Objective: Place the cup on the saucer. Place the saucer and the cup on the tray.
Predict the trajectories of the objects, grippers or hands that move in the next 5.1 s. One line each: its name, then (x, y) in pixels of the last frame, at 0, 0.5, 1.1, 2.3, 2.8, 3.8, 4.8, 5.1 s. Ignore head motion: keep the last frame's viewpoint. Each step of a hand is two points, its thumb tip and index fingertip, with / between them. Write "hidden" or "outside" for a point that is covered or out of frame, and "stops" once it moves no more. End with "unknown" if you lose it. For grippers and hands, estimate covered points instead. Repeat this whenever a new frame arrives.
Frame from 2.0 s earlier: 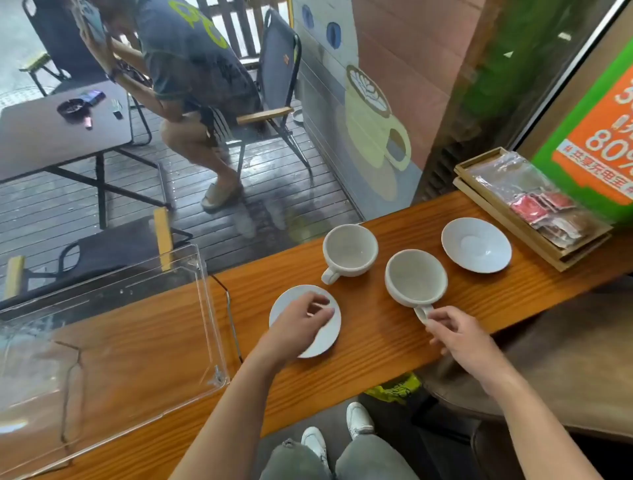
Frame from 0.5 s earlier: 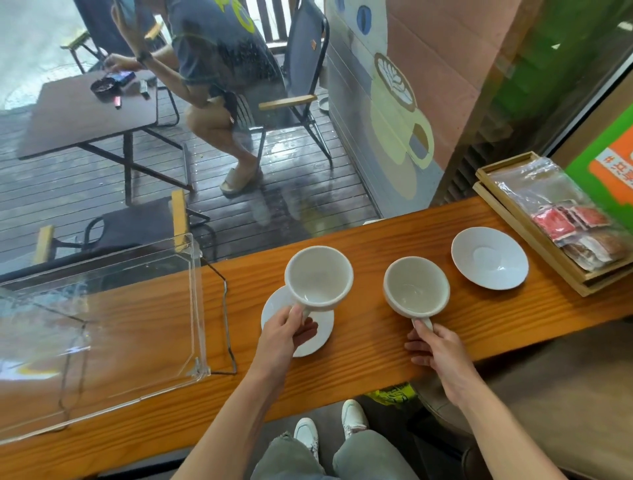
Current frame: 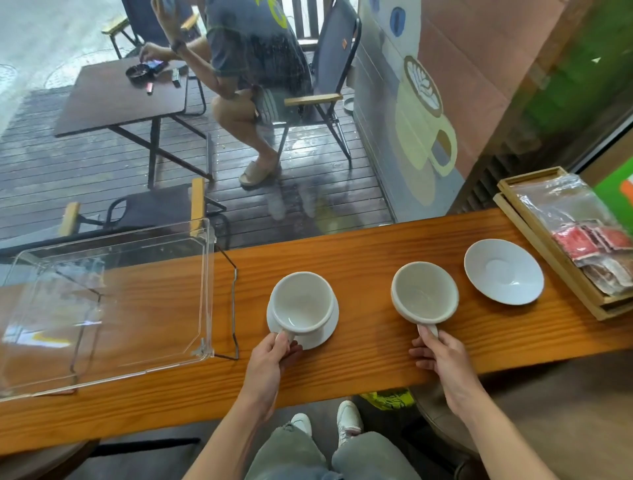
white ceramic cup: (302, 305) (299, 305) (296, 307) (296, 305) (298, 303) (316, 295) (60, 284) (20, 288)
white ceramic cup: (424, 294) (428, 293) (506, 264) (519, 265) stops
white saucer: (303, 316) (303, 316) (303, 316) (303, 316) (303, 316) (318, 315) (75, 308) (36, 310)
left hand: (286, 330)/(303, 335) (284, 332)/(301, 343) (287, 332)/(298, 345) (288, 332)/(276, 339) (280, 316)/(268, 321) (299, 305)/(300, 307) (15, 293)/(41, 297) outside/(5, 306)
right hand: (419, 326)/(410, 332) (433, 323)/(423, 326) (512, 291)/(496, 294) (522, 287)/(513, 293) (443, 334)/(435, 337) (335, 283)/(339, 289) (100, 268)/(112, 283) (56, 272)/(80, 286)

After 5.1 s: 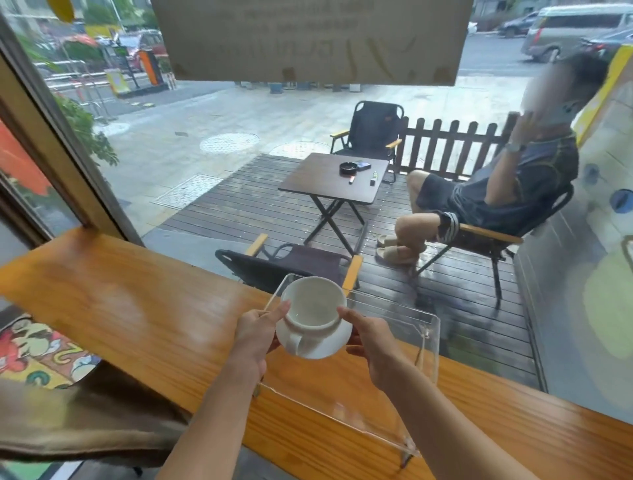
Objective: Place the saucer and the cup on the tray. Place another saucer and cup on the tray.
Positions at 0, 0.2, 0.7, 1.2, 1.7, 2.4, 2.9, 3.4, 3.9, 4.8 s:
white ceramic cup: (314, 308) (307, 303) (303, 301) stops
white ceramic cup: outside outside outside outside outside outside outside outside outside (618, 348)
white saucer: (314, 329) (308, 324) (304, 320) stops
white saucer: outside outside outside outside outside outside outside outside outside (598, 366)
left hand: (293, 300)/(288, 312) (284, 296)/(282, 307) (281, 303)/(278, 305) (280, 299)/(275, 305) (316, 289)/(290, 265) outside outside outside outside (559, 325)/(549, 336)
right hand: (338, 308)/(333, 323) (329, 304)/(326, 319) (325, 297)/(323, 315) (325, 296)/(325, 316) (370, 308)/(388, 300) outside outside outside outside outside/(627, 364)

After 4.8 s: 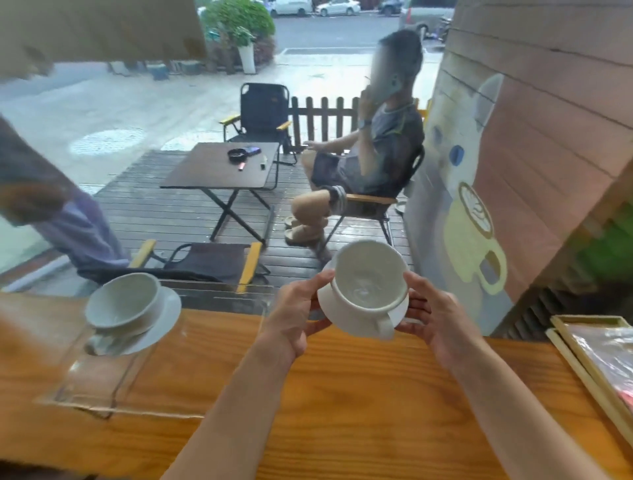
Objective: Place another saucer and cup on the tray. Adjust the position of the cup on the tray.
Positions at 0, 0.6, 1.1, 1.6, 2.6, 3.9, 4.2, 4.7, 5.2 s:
white ceramic cup: (125, 307) (125, 307) (125, 307) (125, 307) (125, 307) (125, 307) (125, 307) (148, 306) (161, 304)
white ceramic cup: (370, 280) (204, 296) (198, 308) (209, 305) (221, 307) (214, 308) stops
white saucer: (139, 321) (139, 321) (139, 321) (139, 321) (139, 321) (139, 321) (139, 321) (152, 323) (163, 322)
white saucer: (363, 299) (217, 316) (212, 329) (220, 326) (224, 327) (217, 324) stops
left hand: (336, 271)/(338, 283) (179, 280)/(184, 290) (181, 293)/(179, 307) (192, 291)/(192, 308) (196, 296)/(205, 312) (75, 355)/(74, 341) (112, 374)/(106, 351) (87, 386)/(104, 356) (96, 383)/(105, 356)
right hand: (402, 277)/(388, 291) (246, 291)/(239, 314) (236, 304)/(227, 327) (239, 304)/(242, 327) (246, 307)/(247, 327) (130, 339)/(167, 314) (142, 336)/(154, 320) (149, 340)/(182, 312) (154, 337)/(185, 312)

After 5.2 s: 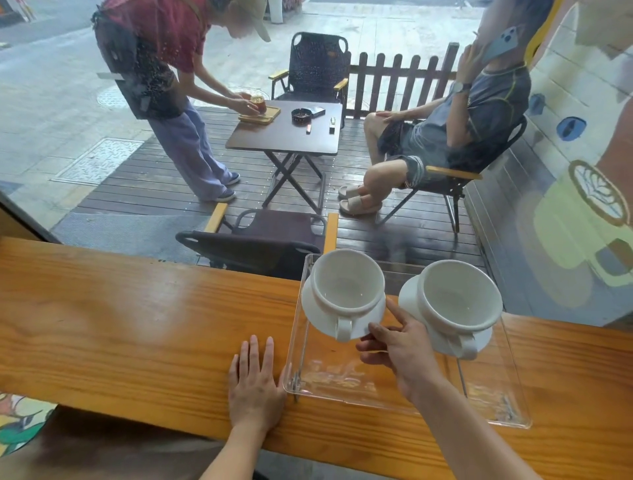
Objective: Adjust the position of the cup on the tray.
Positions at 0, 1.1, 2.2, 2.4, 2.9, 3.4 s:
right hand: (367, 324)/(380, 296) (494, 346)/(487, 340) (465, 353)/(459, 338) (467, 351)/(462, 339) (465, 350)/(457, 341) (470, 352)/(460, 340)

